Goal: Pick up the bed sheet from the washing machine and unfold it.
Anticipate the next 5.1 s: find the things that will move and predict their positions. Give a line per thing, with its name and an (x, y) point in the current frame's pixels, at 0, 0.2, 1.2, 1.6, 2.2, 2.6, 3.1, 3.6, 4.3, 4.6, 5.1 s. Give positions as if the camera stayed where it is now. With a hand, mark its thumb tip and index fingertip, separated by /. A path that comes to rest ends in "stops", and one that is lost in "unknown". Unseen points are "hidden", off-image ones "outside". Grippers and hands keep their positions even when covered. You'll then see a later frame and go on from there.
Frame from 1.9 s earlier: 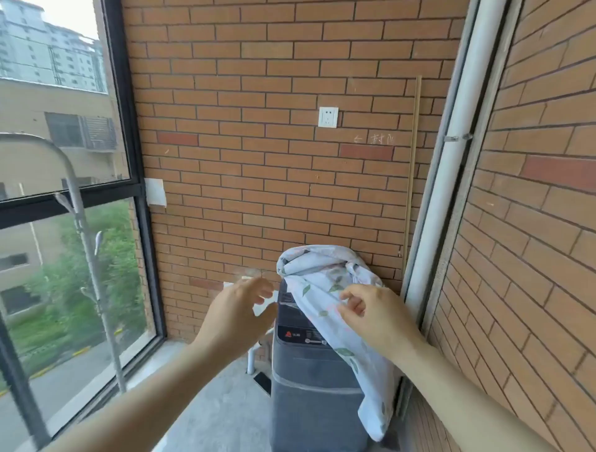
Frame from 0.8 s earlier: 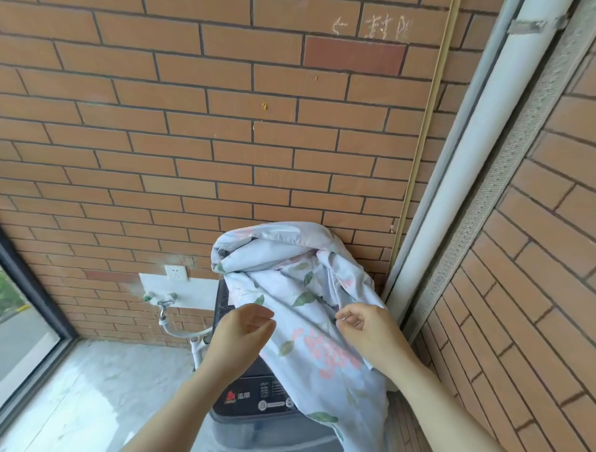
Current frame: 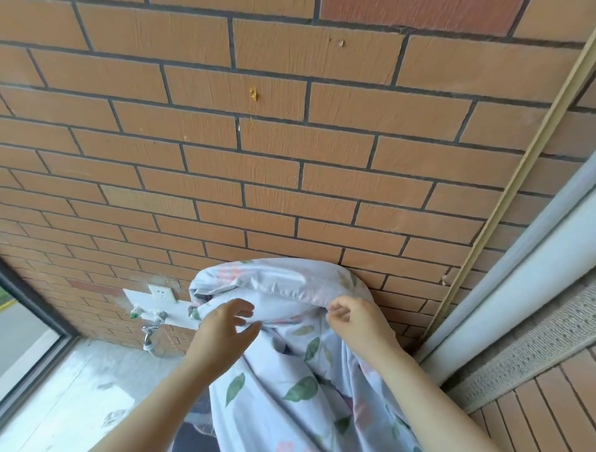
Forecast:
pale floral bed sheet: (293, 363) (293, 363) (287, 355) (287, 376) outside outside outside outside outside outside hidden
left hand: (259, 324)/(254, 311) (260, 303)/(250, 280) (258, 271)/(243, 285) (239, 307)/(216, 331) outside unknown
right hand: (330, 313)/(328, 311) (317, 303)/(321, 285) (324, 277)/(333, 286) (323, 300)/(338, 315) outside unknown

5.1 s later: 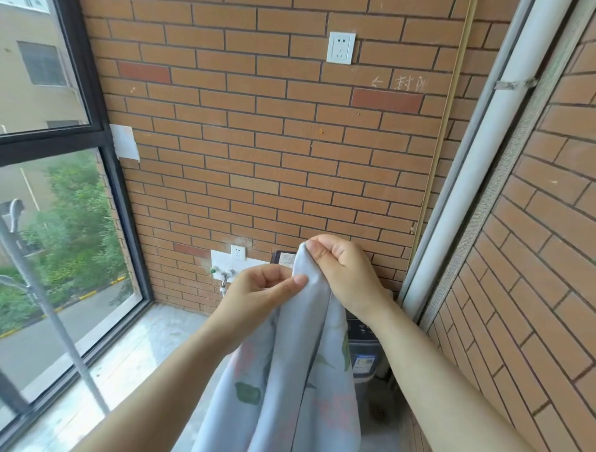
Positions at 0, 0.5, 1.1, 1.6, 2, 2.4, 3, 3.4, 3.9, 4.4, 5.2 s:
pale floral bed sheet: (289, 368) (274, 361) (280, 370) (271, 373) (277, 359) (298, 367) (289, 365) (283, 379) (270, 404) (253, 416) (273, 400)
left hand: (308, 276)/(307, 287) (275, 258)/(263, 282) (273, 274)/(267, 241) (274, 265)/(272, 279) (241, 247)/(242, 261) (251, 252)/(255, 263) (242, 289)/(223, 268) (261, 310)/(248, 293) (263, 328)/(255, 309) (238, 322)/(226, 303) (247, 325)/(249, 319)
right hand: (309, 239)/(305, 261) (322, 301)/(307, 295) (316, 263)/(324, 288) (341, 303)/(326, 305) (373, 303)/(386, 325) (365, 274)/(385, 309) (355, 280)/(357, 278) (320, 300)/(312, 301) (284, 324)/(266, 290) (238, 354)/(239, 354) (274, 329)/(289, 333)

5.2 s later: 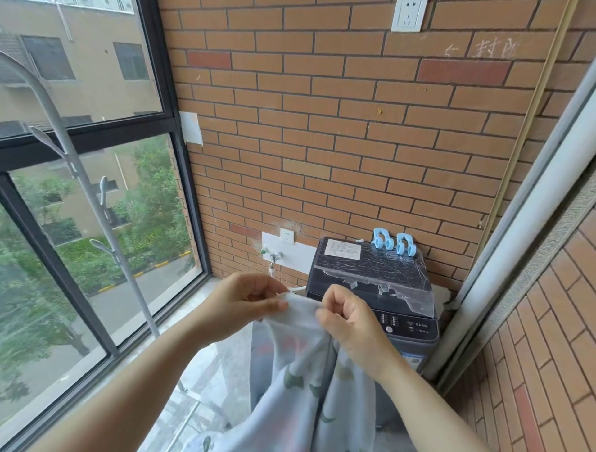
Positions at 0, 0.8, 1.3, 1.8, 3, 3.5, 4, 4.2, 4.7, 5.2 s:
pale floral bed sheet: (307, 382) (329, 376) (319, 347) (317, 322) (327, 357) (308, 346) (303, 365) (297, 360) (323, 344) (294, 305)
left hand: (287, 305)/(289, 300) (300, 336)/(282, 345) (259, 260)/(250, 273) (273, 210)/(265, 232) (260, 315)/(259, 319) (261, 250)/(249, 272) (298, 273)/(285, 289) (281, 287)/(270, 302) (280, 315)/(269, 329) (235, 177)/(236, 192)
right hand: (313, 313)/(328, 319) (353, 268)/(381, 285) (411, 246)/(441, 269) (410, 229)/(433, 250) (361, 247)/(368, 269) (389, 275)/(390, 259) (307, 283)/(315, 297) (310, 272)/(323, 288) (346, 223)/(350, 242) (396, 219)/(398, 237)

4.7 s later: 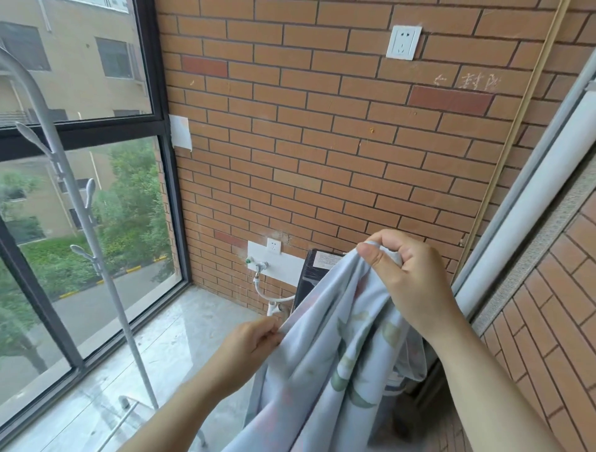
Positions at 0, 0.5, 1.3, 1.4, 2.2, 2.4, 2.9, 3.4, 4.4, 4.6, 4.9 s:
pale floral bed sheet: (331, 363) (303, 324) (320, 353) (328, 369) (312, 385) (320, 376) (328, 364) (340, 371) (329, 351) (326, 372) (319, 376)
left hand: (280, 332)/(270, 347) (248, 191)/(248, 206) (304, 248)/(300, 268) (317, 263)/(312, 281) (320, 291)/(308, 304) (305, 314)/(279, 325) (274, 308)/(257, 321) (322, 321)/(323, 329) (306, 245)/(302, 260) (338, 265)/(332, 277) (334, 279)/(331, 290)
right hand: (360, 244)/(363, 262) (404, 239)/(404, 257) (373, 278)/(375, 256) (352, 288)/(356, 255) (332, 291)/(348, 309) (355, 268)/(366, 285) (382, 254)/(390, 272) (377, 254)/(387, 272) (398, 275)/(408, 245) (353, 283)/(354, 248) (330, 291)/(323, 273)

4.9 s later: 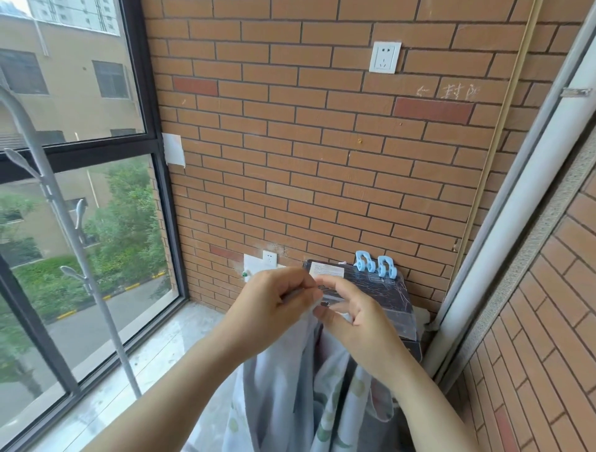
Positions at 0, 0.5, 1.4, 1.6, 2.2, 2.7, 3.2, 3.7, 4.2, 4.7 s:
pale floral bed sheet: (303, 391) (306, 382) (285, 374) (288, 378) (273, 397) (294, 365) (308, 349) (301, 260) (305, 234) (309, 269)
left hand: (316, 292)/(314, 302) (291, 313)/(276, 329) (244, 258)/(235, 280) (257, 261)/(245, 281) (281, 280)/(276, 298) (210, 293)/(218, 300) (204, 288)/(199, 301) (199, 126)/(193, 149) (199, 92)/(186, 117) (237, 153)/(224, 167)
right hand: (313, 304)/(306, 286) (337, 272)/(333, 281) (387, 275)/(383, 286) (376, 289)/(378, 273) (289, 287)/(299, 297) (337, 252)/(343, 267) (376, 237)/(379, 249) (404, 137)/(403, 151) (406, 122)/(406, 135) (371, 152)/(379, 169)

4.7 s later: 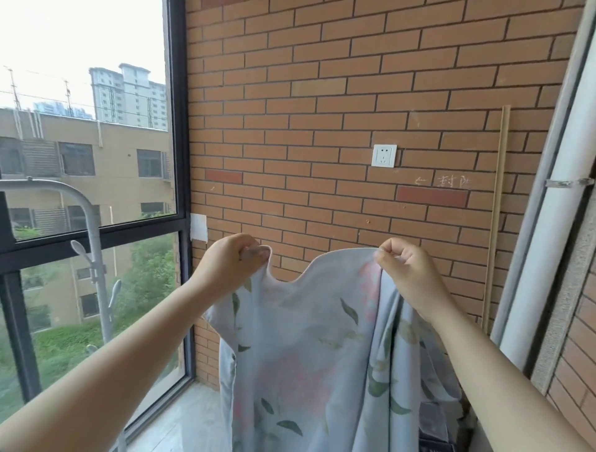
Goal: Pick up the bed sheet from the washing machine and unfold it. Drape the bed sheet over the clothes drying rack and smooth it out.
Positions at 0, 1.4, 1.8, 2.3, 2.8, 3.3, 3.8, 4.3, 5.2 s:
pale floral bed sheet: (324, 359) outside outside outside outside outside outside outside outside
left hand: (262, 251)/(251, 262) (255, 392)/(258, 390) (260, 404)/(269, 389) (300, 396)/(298, 410) (208, 393)/(205, 421) outside outside outside unknown
right hand: (375, 252)/(383, 266) (316, 345)/(309, 348) (272, 359)/(264, 361) (320, 363)/(317, 365) (319, 366)/(312, 340) outside outside outside outside

